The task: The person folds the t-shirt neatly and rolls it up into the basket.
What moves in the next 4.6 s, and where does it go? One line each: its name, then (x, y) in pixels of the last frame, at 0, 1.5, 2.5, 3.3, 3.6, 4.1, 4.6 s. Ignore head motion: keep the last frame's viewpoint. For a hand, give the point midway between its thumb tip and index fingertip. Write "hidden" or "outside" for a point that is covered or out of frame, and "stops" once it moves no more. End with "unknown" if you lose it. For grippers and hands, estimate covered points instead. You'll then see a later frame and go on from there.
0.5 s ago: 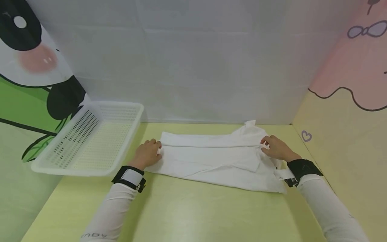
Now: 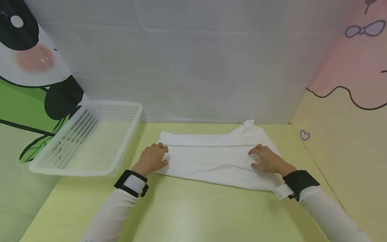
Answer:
white t-shirt: (218, 159) (217, 159) (216, 160) (215, 167) stops
left hand: (160, 157) (165, 167) (167, 165) (163, 178) (163, 178) (165, 161) (163, 151)
right hand: (245, 160) (240, 140) (241, 160) (241, 166) (241, 166) (237, 146) (233, 126)

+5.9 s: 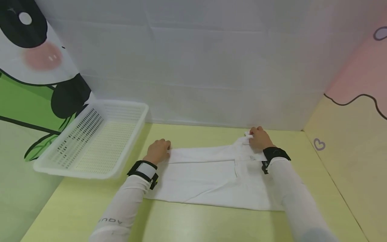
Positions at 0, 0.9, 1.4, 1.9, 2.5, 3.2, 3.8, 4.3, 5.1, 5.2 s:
left hand: (162, 152) (161, 133) (162, 130) (159, 143) (153, 152) (164, 162) (163, 165) stops
right hand: (245, 137) (264, 124) (269, 127) (271, 151) (275, 170) (255, 165) (257, 171) (263, 170) (265, 183) (268, 175)

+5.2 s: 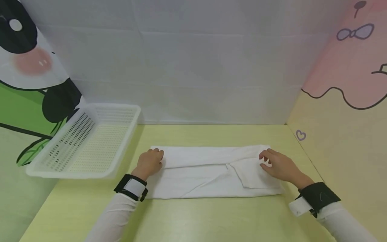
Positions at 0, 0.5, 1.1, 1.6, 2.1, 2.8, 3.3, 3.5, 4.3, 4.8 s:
white t-shirt: (212, 172) (212, 172) (212, 170) (213, 163) (212, 160) (213, 159) (213, 159) (212, 158) (211, 156) (210, 155)
left hand: (154, 162) (170, 159) (169, 161) (171, 155) (170, 152) (182, 158) (185, 163) (186, 163) (195, 162) (197, 162)
right hand: (255, 163) (246, 152) (248, 159) (247, 152) (246, 149) (241, 153) (238, 156) (236, 154) (228, 150) (221, 149)

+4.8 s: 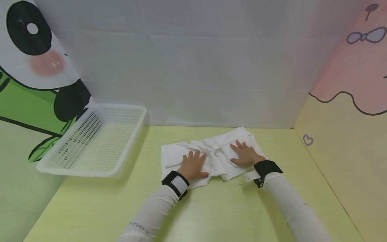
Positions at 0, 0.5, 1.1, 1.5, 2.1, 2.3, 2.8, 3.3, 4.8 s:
white t-shirt: (214, 157) (214, 157) (213, 158) (213, 158) (212, 164) (212, 165) (212, 168) (212, 171) (213, 172)
left hand: (201, 164) (202, 164) (201, 165) (201, 172) (205, 171) (205, 172) (208, 173) (209, 173) (196, 169)
right hand: (225, 151) (223, 151) (230, 146) (230, 149) (226, 147) (225, 147) (221, 146) (215, 146) (218, 163)

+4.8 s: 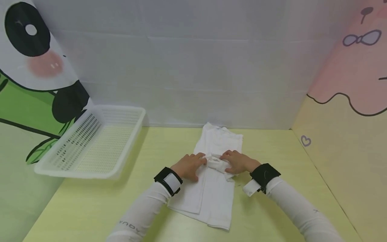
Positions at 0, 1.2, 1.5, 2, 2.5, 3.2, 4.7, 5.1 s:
white t-shirt: (212, 173) (213, 166) (213, 164) (214, 164) (214, 164) (215, 162) (214, 156) (214, 156)
left hand: (195, 170) (200, 161) (201, 158) (202, 157) (202, 156) (201, 165) (202, 167) (202, 172)
right hand: (217, 164) (216, 150) (216, 148) (220, 151) (217, 168) (216, 171) (215, 165) (214, 165)

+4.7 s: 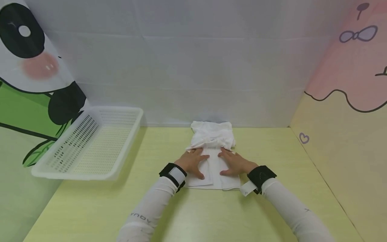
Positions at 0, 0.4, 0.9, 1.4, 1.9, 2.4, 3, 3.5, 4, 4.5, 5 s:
left hand: (201, 166) (200, 171) (193, 187) (190, 190) (189, 191) (186, 192) (184, 184) (185, 166) (187, 161) (187, 160) (187, 155)
right hand: (214, 164) (213, 164) (214, 171) (221, 186) (224, 189) (226, 188) (229, 183) (226, 167) (224, 162) (223, 159) (224, 154)

